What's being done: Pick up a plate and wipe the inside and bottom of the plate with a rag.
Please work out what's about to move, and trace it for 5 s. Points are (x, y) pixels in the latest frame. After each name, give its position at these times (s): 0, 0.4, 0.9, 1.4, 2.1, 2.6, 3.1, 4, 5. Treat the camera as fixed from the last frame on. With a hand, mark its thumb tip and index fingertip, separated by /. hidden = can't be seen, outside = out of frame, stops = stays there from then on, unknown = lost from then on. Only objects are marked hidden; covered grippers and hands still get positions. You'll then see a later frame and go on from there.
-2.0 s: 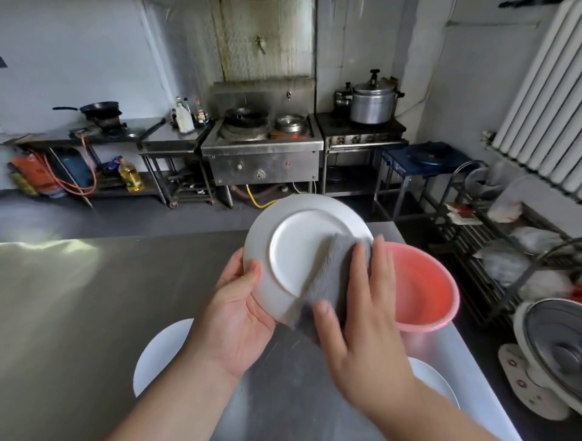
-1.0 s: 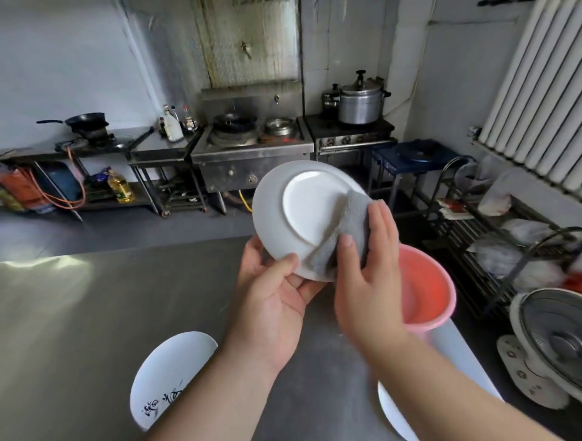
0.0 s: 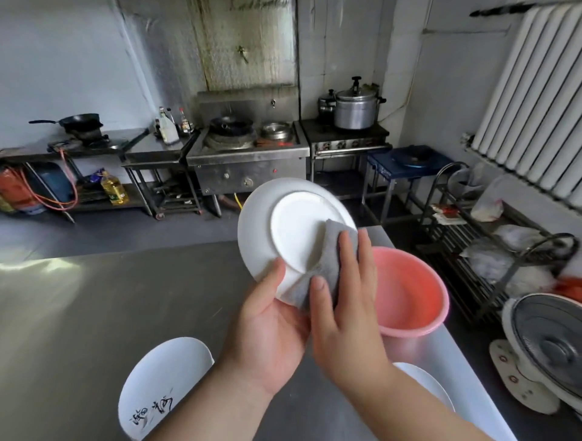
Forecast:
gray rag: (326, 264) (332, 268) (429, 303) (547, 398) (467, 416) (457, 409) (416, 371) (219, 377) (341, 433)
white plate with calligraphy: (297, 240) (311, 256) (409, 289) (463, 366) (421, 412) (414, 404) (408, 400) stops
white plate with calligraphy: (165, 386) (165, 386) (165, 386) (165, 386) (165, 386) (165, 386) (165, 386) (179, 383) (299, 407)
left hand: (285, 262)/(316, 248) (289, 256)/(331, 256) (382, 286)/(416, 291) (426, 344)/(443, 344) (370, 396)/(383, 392) (368, 384)/(373, 382) (345, 365)/(336, 350) (119, 400)/(106, 422) (269, 423)/(261, 411)
right hand: (317, 277)/(340, 231) (311, 294)/(318, 250) (405, 323)/(409, 281) (507, 353)/(512, 376) (461, 412)/(457, 399) (457, 402)/(448, 394) (411, 368)/(411, 367) (209, 366)/(221, 367) (335, 411)/(344, 419)

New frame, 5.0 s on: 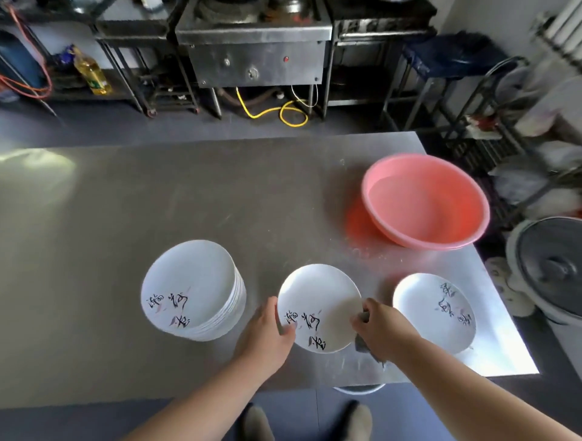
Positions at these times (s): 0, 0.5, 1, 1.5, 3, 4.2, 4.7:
gray rag: (363, 332) (370, 337) (343, 319) (327, 319) (347, 304) (351, 340) (349, 331)
white plate with calligraphy: (319, 307) (324, 320) (324, 320) (326, 318) (324, 321) (322, 328) (322, 317)
left hand: (292, 320)/(283, 310) (300, 337)/(279, 306) (308, 349)/(291, 306) (308, 347)/(289, 304) (303, 345)/(290, 306) (322, 364)/(289, 331) (304, 337)/(299, 302)
right hand: (358, 314)/(366, 320) (362, 325)/(371, 331) (324, 339)/(331, 305) (317, 363)/(315, 318) (334, 331)/(339, 293) (334, 377)/(347, 340) (332, 365)/(341, 321)

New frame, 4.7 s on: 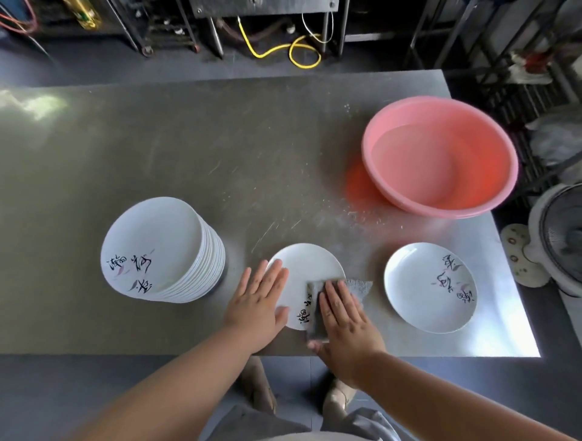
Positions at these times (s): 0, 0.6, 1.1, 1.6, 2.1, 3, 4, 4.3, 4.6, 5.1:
gray rag: (332, 303) (329, 275) (332, 288) (336, 300) (355, 302) (312, 178) (302, 5) (324, 77) (314, 2) outside
white plate with calligraphy: (306, 286) (304, 279) (307, 275) (310, 272) (312, 271) (304, 172) (329, 205) (292, 166) (274, 102) outside
left hand: (284, 306)/(282, 269) (301, 311)/(282, 276) (292, 312)/(280, 290) (307, 305)/(283, 288) (272, 246)/(277, 272) (254, 180)/(268, 151) (251, 218)/(287, 150) (207, 144)/(246, 80) (166, 73)/outside outside
right hand: (309, 337)/(326, 291) (316, 300)/(326, 257) (321, 321)/(325, 277) (337, 301)/(332, 300) (355, 273)/(354, 272) (282, 263)/(280, 184) (176, 205)/(182, 100) (292, 121)/(322, 7) outside outside

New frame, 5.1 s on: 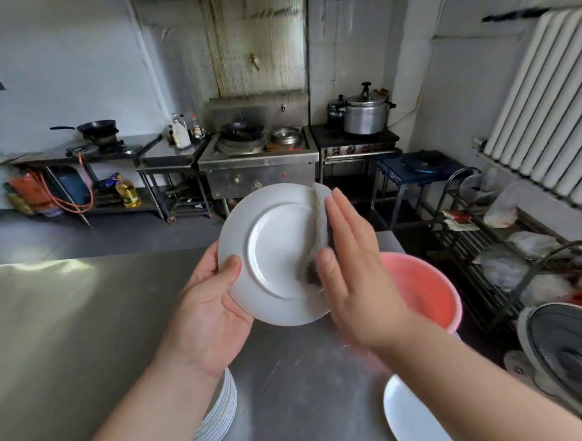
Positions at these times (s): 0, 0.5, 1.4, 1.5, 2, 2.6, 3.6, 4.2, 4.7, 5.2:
gray rag: (320, 236) (322, 230) (306, 243) (304, 246) (328, 229) (381, 264) outside (481, 427) (474, 424) (468, 395)
white plate with calligraphy: (285, 255) (286, 238) (267, 251) (271, 246) (289, 242) (340, 258) (461, 399) (430, 413) (428, 415) (417, 404)
left hand: (240, 259)/(251, 228) (246, 247)/(251, 219) (228, 244)/(253, 233) (234, 240)/(261, 229) (248, 225)/(287, 218) (296, 253)/(333, 251) (418, 366)/(425, 369) (387, 391)/(396, 386) (390, 388)/(390, 385) (377, 374)/(368, 357)
right hand: (321, 247)/(333, 201) (308, 256)/(329, 206) (295, 281)/(298, 228) (299, 273)/(310, 221) (329, 240)/(327, 205) (365, 300)/(367, 250) (503, 388)/(522, 417) (474, 422)/(467, 407) (466, 425)/(470, 415) (458, 390)/(474, 393)

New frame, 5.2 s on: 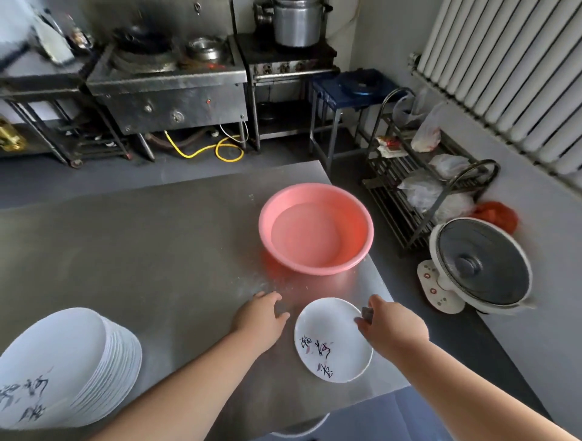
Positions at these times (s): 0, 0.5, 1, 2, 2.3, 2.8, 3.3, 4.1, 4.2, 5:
gray rag: (367, 316) (158, 301) (112, 331) (268, 379) (271, 368) (242, 357) (229, 375) (228, 345) (210, 344) (252, 363)
white plate with calligraphy: (50, 366) (50, 366) (69, 360) (226, 364) (230, 368) stops
left hand: (286, 309)/(280, 294) (37, 334)/(35, 325) outside (192, 394)/(189, 365) (197, 397)/(191, 371) (207, 408)/(188, 363) stops
right hand: (359, 313)/(373, 313) (135, 308)/(160, 294) (105, 330)/(119, 331) (259, 366)/(267, 372) (263, 368)/(271, 369) (222, 399)/(233, 353) (221, 436)/(216, 383) (218, 391)/(214, 343) (203, 390)/(200, 344) (232, 410)/(248, 355)

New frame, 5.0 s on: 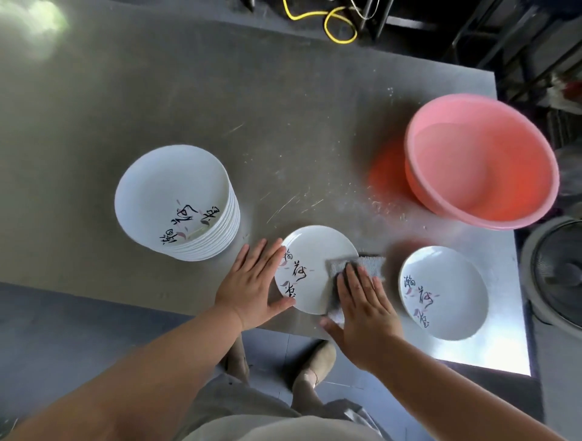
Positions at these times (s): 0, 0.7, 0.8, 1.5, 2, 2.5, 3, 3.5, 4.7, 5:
gray rag: (353, 280) (348, 260) (340, 278) (339, 263) (334, 262) (337, 259) (323, 293) (353, 284) (444, 22) (487, 26)
white plate with calligraphy: (316, 270) (312, 253) (311, 253) (313, 249) (305, 255) (309, 251) (312, 250) (314, 251) (438, 56) outside
left hand: (291, 296)/(279, 246) (303, 290)/(271, 248) (307, 291)/(272, 252) (305, 279)/(284, 234) (298, 281)/(274, 241) (294, 277)/(273, 239) (298, 279)/(273, 243) (274, 247)/(275, 258) (356, 32)/outside outside
right hand: (323, 313)/(346, 269) (321, 292)/(338, 251) (307, 316)/(328, 272) (314, 292)/(330, 252) (318, 294)/(328, 255) (318, 290)/(328, 251) (330, 292)/(328, 287) (361, 251)/(358, 259) (340, 188)/(374, 22) (373, 199)/(426, 24)

